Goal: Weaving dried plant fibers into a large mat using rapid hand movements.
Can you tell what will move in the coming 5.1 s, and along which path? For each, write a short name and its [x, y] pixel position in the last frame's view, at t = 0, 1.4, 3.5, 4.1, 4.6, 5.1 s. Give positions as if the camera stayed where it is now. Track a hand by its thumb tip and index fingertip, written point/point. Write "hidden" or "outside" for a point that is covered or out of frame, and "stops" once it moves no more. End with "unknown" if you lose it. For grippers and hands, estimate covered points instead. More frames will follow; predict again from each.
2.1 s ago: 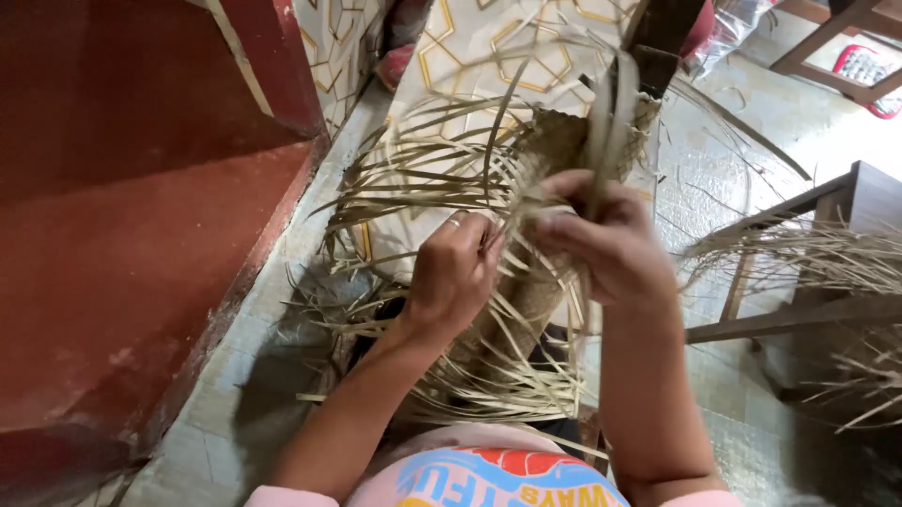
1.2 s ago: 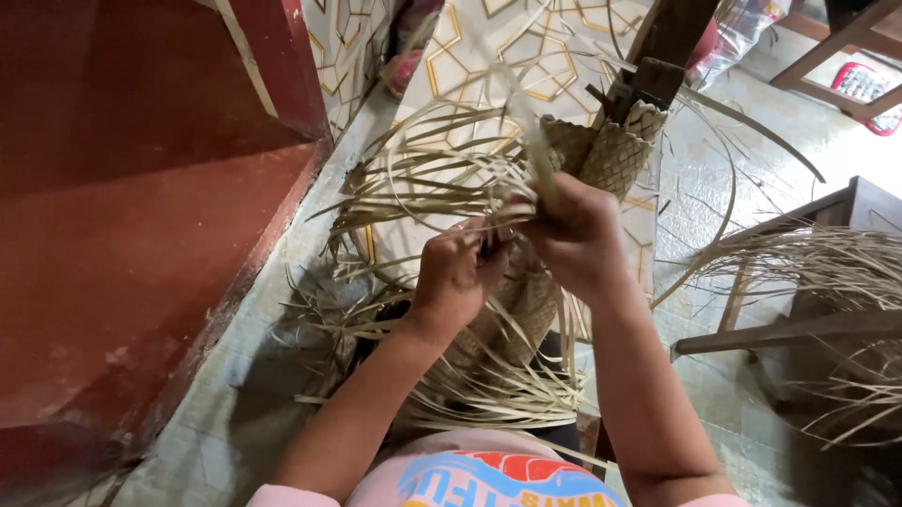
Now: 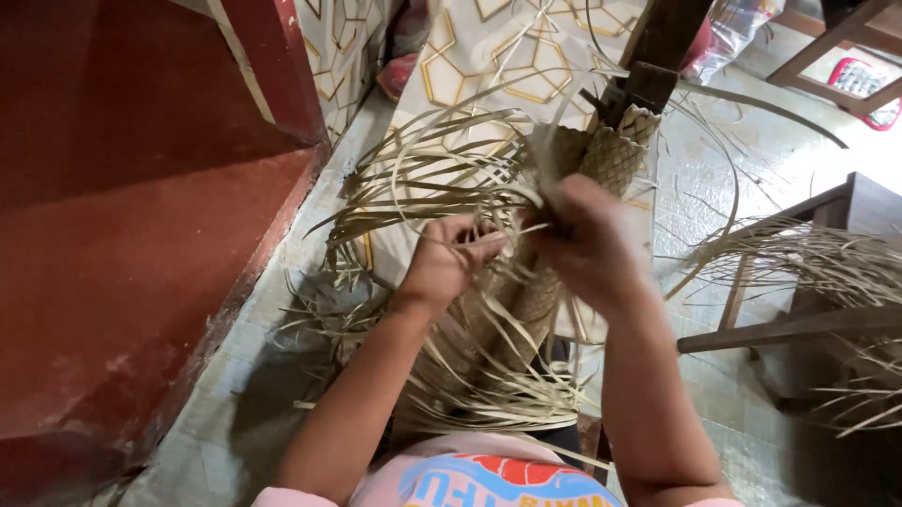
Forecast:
partly woven fiber mat with loose strips: [519, 282] [533, 275] [541, 269] [541, 263] [543, 267] [533, 274]
right hand: [519, 244]/[529, 225] [676, 269]/[823, 164] [733, 248]/[728, 208] [782, 16]/[739, 60] [733, 68]/[743, 35] outside

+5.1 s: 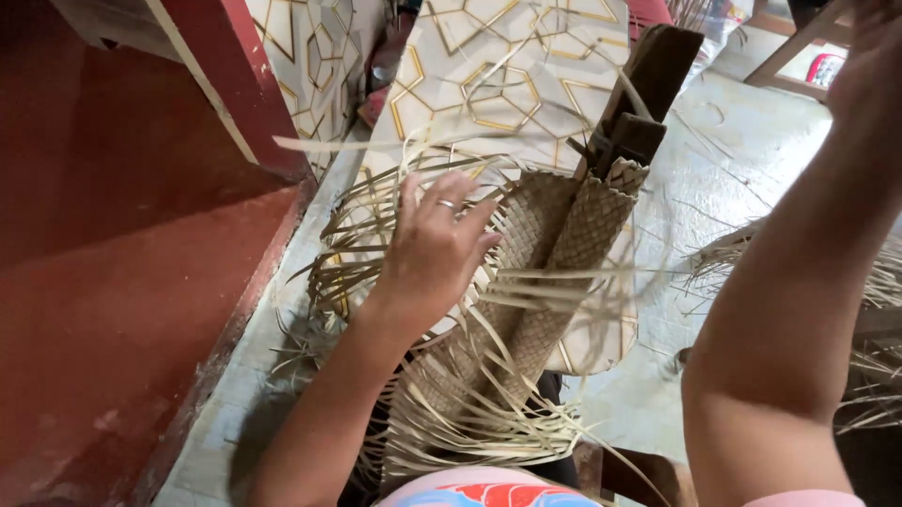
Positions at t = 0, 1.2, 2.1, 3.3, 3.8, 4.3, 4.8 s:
partly woven fiber mat with loose strips: [510, 299] [477, 317] [490, 308] [495, 317] [487, 314] [493, 311] [487, 317]
left hand: [495, 232]/[495, 201] [417, 319]/[428, 320] [444, 293]/[439, 294] [375, 424]/[360, 410] [177, 426]/[180, 395] [213, 294]/[206, 298] [444, 324]/[433, 300]
right hand: [873, 0]/[858, 12] [467, 300]/[430, 243] [476, 252]/[477, 249] [497, 279]/[479, 259] [490, 280]/[481, 267] [482, 276]/[472, 268] [473, 263]/[467, 254]

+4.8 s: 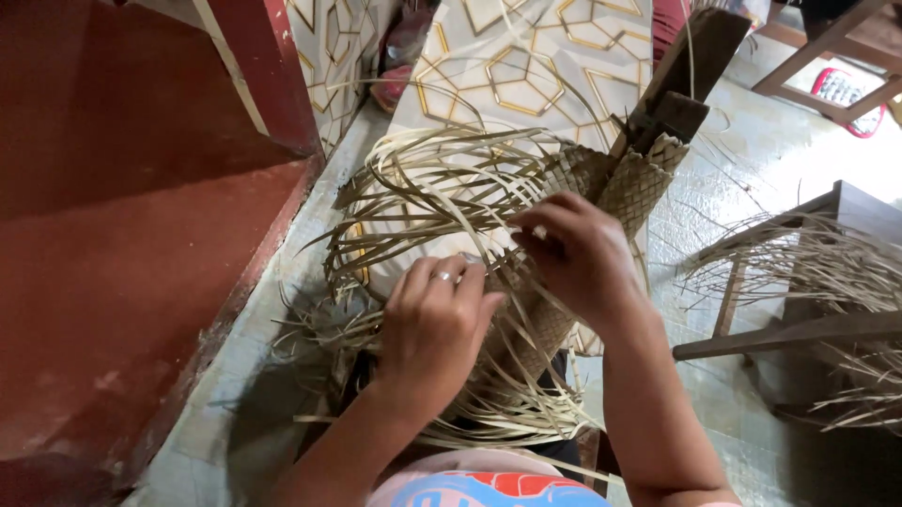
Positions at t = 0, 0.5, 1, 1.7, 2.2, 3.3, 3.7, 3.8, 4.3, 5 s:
left hand: [482, 295]/[477, 269] [489, 279]/[485, 277] [488, 275]/[488, 269] [463, 288]/[467, 279] [467, 292]/[463, 285] [459, 277]/[462, 288] [434, 281]/[450, 288] [437, 274]/[458, 278] [473, 280]/[470, 276] [474, 273]/[474, 278]
right hand: [514, 240]/[509, 230] [500, 240]/[492, 178] [530, 270]/[542, 215] [521, 245]/[495, 222] [502, 260]/[515, 267] [476, 263]/[478, 258] [469, 254]/[477, 257] [467, 255]/[475, 257] [494, 287]/[494, 288] [498, 261]/[500, 279]

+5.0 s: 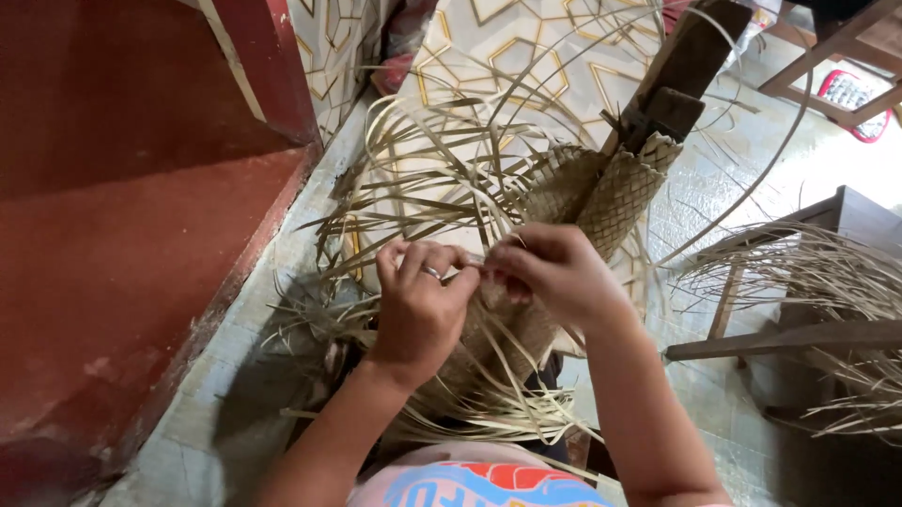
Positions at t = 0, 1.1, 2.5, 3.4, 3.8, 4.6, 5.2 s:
left hand: [473, 269]/[472, 274] [493, 267]/[495, 266] [500, 260]/[496, 266] [506, 253]/[501, 258] [499, 251]/[495, 256] [508, 249]/[500, 248] [510, 242]/[501, 248]
right hand: [498, 258]/[499, 275] [523, 310]/[542, 308] [513, 322]/[519, 319] [541, 220]/[589, 191] [506, 232]/[520, 190] [521, 274]/[527, 215] [524, 241]/[532, 169]

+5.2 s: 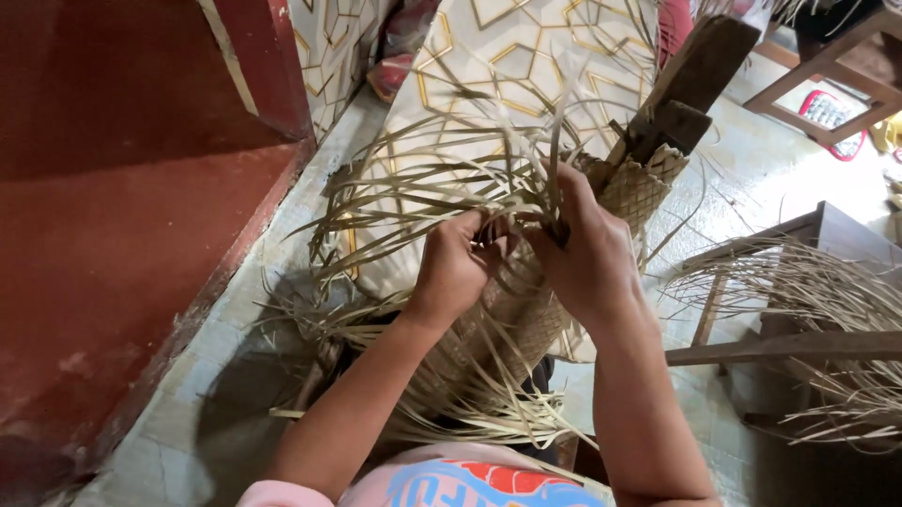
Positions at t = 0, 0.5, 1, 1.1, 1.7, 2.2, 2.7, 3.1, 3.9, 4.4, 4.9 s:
partly woven fiber mat with loose strips: [527, 287] [532, 286] [536, 284] [536, 284] [544, 285] [548, 276] [541, 281] [538, 289] [536, 288] [542, 285] [554, 285]
left hand: [518, 240]/[509, 245] [528, 242]/[510, 216] [530, 240]/[518, 237] [521, 242]/[512, 240] [528, 36]/[520, 51] [488, 105]/[426, 50] [597, 329]/[583, 273] [476, 266]/[474, 261] [475, 283]/[468, 271] [493, 238]/[507, 219] [514, 298]/[557, 285]
right hand: [533, 239]/[544, 167] [523, 223]/[546, 166] [594, 261]/[668, 148] [666, 284]/[744, 212] [622, 273]/[644, 287] [625, 329]/[614, 295] [634, 265]/[614, 236] [535, 243]/[511, 216] [527, 236]/[503, 181] [566, 226]/[556, 225] [530, 193]/[536, 179]

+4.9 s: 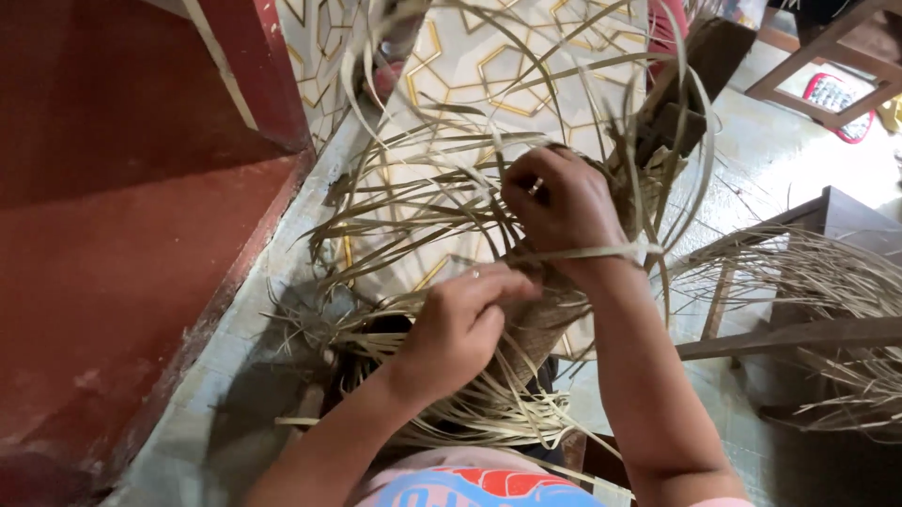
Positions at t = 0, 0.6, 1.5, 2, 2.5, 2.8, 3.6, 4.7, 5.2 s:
partly woven fiber mat with loose strips: [530, 289] [535, 286] [516, 298] [520, 291] [525, 297] [518, 297] [537, 290] [517, 293] [511, 290]
left hand: [490, 304]/[530, 289] [405, 370]/[375, 349] [414, 450]/[436, 438] [367, 444]/[388, 421] [381, 438]/[401, 429] [130, 368]/[190, 335] [492, 273]/[495, 259] [485, 292]/[486, 289] [466, 277]/[474, 276]
right hand: [503, 198]/[508, 183] [512, 275]/[505, 266] [520, 484]/[481, 440] [642, 402]/[634, 391] [700, 461]/[680, 422] [604, 455]/[574, 434] [542, 343]/[529, 302] [508, 222]/[513, 248] [540, 196]/[534, 190]

